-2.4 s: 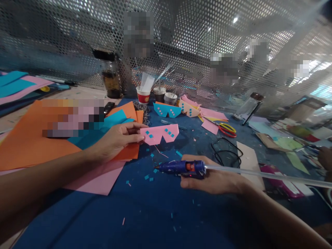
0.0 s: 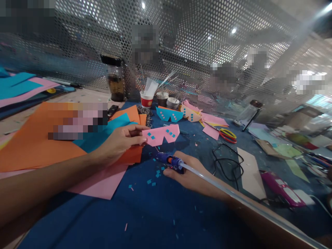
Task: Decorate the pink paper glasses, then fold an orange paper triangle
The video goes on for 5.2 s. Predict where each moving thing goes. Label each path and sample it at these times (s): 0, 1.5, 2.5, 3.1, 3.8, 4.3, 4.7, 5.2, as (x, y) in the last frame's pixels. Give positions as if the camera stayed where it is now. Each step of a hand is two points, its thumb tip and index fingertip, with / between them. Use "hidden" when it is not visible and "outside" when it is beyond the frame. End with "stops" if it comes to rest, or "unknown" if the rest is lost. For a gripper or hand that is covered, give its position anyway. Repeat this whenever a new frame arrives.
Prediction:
blue hot glue gun: (172, 162) (178, 160) (179, 158) (178, 157) (178, 157) (178, 157) (178, 156) (180, 156)
right hand: (165, 171)/(172, 169) (174, 167)/(179, 166) (171, 167)/(179, 168) stops

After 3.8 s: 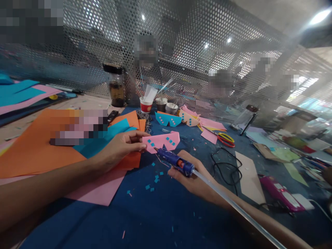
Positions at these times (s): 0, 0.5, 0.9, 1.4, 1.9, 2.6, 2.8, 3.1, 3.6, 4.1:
blue hot glue gun: (176, 162) (176, 162) (176, 161) (179, 161) (179, 161) (177, 162) (177, 162) (180, 162) (189, 157) (205, 145)
right hand: (169, 171)/(177, 172) (170, 170)/(177, 172) (169, 169)/(177, 170) (170, 170)/(177, 171) (172, 169)/(178, 171) (172, 170)/(179, 172) (171, 170)/(178, 172) (172, 169)/(178, 172) (177, 163)/(182, 164) (198, 150)/(204, 150)

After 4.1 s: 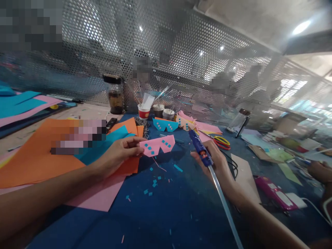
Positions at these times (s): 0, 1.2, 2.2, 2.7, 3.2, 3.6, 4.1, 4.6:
pink paper glasses with blue squares: (158, 145) (161, 144) (166, 148) (169, 152) (168, 151) (167, 152) (164, 152) (165, 155)
blue hot glue gun: (200, 149) (189, 161) (193, 162) (196, 163) stops
left hand: (146, 149)/(146, 142) (148, 150)/(146, 139) (154, 157)/(152, 148) (159, 164)/(154, 153) (158, 163)/(154, 156) (159, 167)/(157, 160) (163, 172)/(159, 164) (163, 172)/(161, 166)
right hand: (194, 154)/(199, 153) (193, 168)/(192, 159) (168, 161)/(166, 160) (160, 170)/(162, 165) (167, 163)/(167, 160) (170, 163)/(169, 160) (159, 173)/(157, 164) (160, 174)/(156, 169)

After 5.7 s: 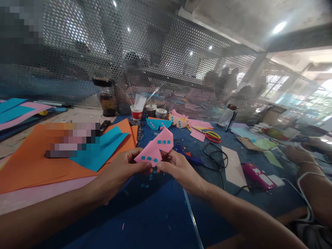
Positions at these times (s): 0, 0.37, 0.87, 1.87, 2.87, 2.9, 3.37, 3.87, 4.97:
left hand: (157, 164)/(153, 159) (155, 164)/(153, 159) (154, 160)/(152, 156) (157, 166)/(154, 165) stops
right hand: (154, 166)/(153, 159) (155, 164)/(156, 157) (167, 153)/(168, 152) (160, 162)/(158, 162) (164, 162)/(161, 166) (165, 162)/(161, 166) (163, 163)/(161, 166) (163, 162)/(161, 165) (162, 162)/(162, 162)

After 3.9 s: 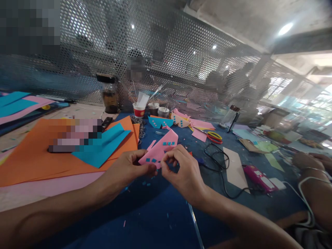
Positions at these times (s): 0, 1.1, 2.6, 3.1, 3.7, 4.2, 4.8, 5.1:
left hand: (161, 167)/(157, 166) (161, 168)/(156, 166) (160, 163)/(158, 159) (159, 163)/(158, 160) (158, 161)/(158, 159) (159, 163)/(159, 157) (159, 163)/(158, 158) (156, 157)/(160, 158)
right hand: (165, 161)/(164, 164) (165, 161)/(165, 160) (160, 161)/(162, 159) (158, 162)/(161, 161) (159, 161)/(162, 161) (161, 159)/(163, 158) stops

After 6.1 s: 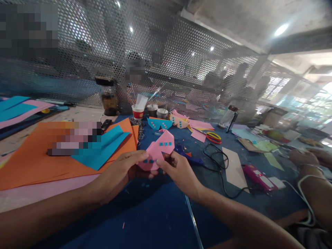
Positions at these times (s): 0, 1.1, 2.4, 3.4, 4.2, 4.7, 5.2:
pink paper glasses with blue squares: (158, 151) (157, 147) (160, 145) (157, 147) (158, 147) (157, 146) (159, 144)
right hand: (153, 161)/(156, 160) (166, 152)/(166, 155) (166, 156)/(166, 155) (175, 145)/(173, 141) (176, 146)/(171, 142) (176, 146)/(172, 142) (177, 144)/(173, 139)

